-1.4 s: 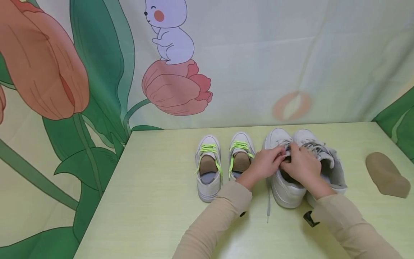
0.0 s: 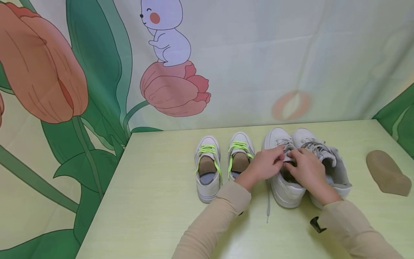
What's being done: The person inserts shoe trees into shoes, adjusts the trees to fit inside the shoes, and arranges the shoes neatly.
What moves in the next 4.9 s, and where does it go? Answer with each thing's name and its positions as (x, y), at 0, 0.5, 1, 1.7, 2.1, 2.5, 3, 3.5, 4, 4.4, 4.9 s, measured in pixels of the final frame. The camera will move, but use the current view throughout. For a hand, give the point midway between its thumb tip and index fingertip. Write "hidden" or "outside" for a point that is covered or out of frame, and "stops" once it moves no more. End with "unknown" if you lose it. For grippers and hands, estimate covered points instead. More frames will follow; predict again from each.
right hand: (273, 156) (278, 154) (276, 152) (278, 153) (293, 149) (317, 146) (337, 147) (343, 148) (349, 149) (352, 152) (357, 156)

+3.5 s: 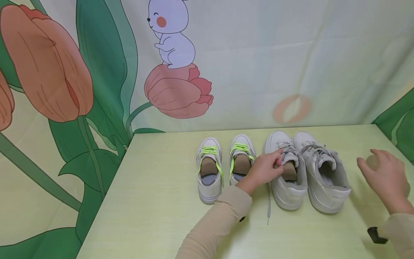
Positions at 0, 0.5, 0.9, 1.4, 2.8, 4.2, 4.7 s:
brown shoe tree: (375, 162) (375, 162) (375, 162) (385, 171) stops
left hand: (267, 162) (267, 162) (267, 162) (267, 162) (267, 162) (268, 161) (274, 155)
right hand: (343, 151) (349, 153) (352, 156) (357, 160) (355, 166) stops

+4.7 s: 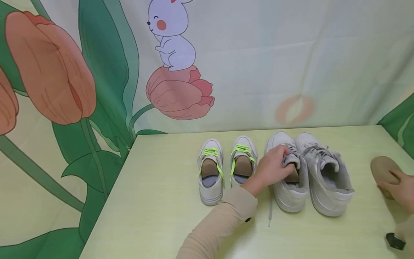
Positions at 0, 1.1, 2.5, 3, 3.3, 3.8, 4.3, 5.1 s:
white sneaker with grey laces: (289, 176) (288, 163) stops
left hand: (275, 156) (300, 151) (312, 155) (310, 156) (309, 156) (303, 157) (302, 157) (311, 158)

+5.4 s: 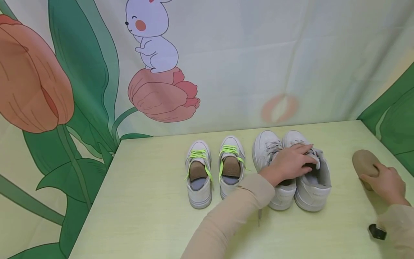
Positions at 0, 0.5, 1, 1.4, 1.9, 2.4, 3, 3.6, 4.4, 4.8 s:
brown shoe tree: (367, 165) (366, 166) (366, 165) (367, 165) (366, 165) (366, 165) (372, 164) (369, 159) (361, 154) (357, 156)
left hand: (297, 162) (297, 159) (294, 154) stops
right hand: (344, 164) (345, 164) (345, 164) (344, 164) (345, 165) (345, 165) (350, 162) (348, 158) (340, 153) (338, 156)

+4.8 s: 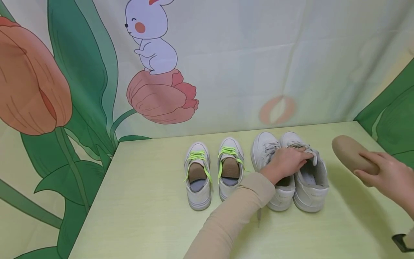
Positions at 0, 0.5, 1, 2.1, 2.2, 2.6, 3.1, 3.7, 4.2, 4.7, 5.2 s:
brown shoe tree: (354, 156) (351, 164) (341, 175) (328, 181) (327, 181) (322, 179) (317, 177) (319, 179) (321, 179) (318, 178) (316, 174)
white sneaker with grey laces: (310, 175) (310, 176) (309, 176) (308, 183) stops
right hand: (336, 156) (334, 165) (327, 176) (313, 177) (313, 177) (308, 175) (303, 172) (301, 172) (304, 173) (301, 170) (298, 167)

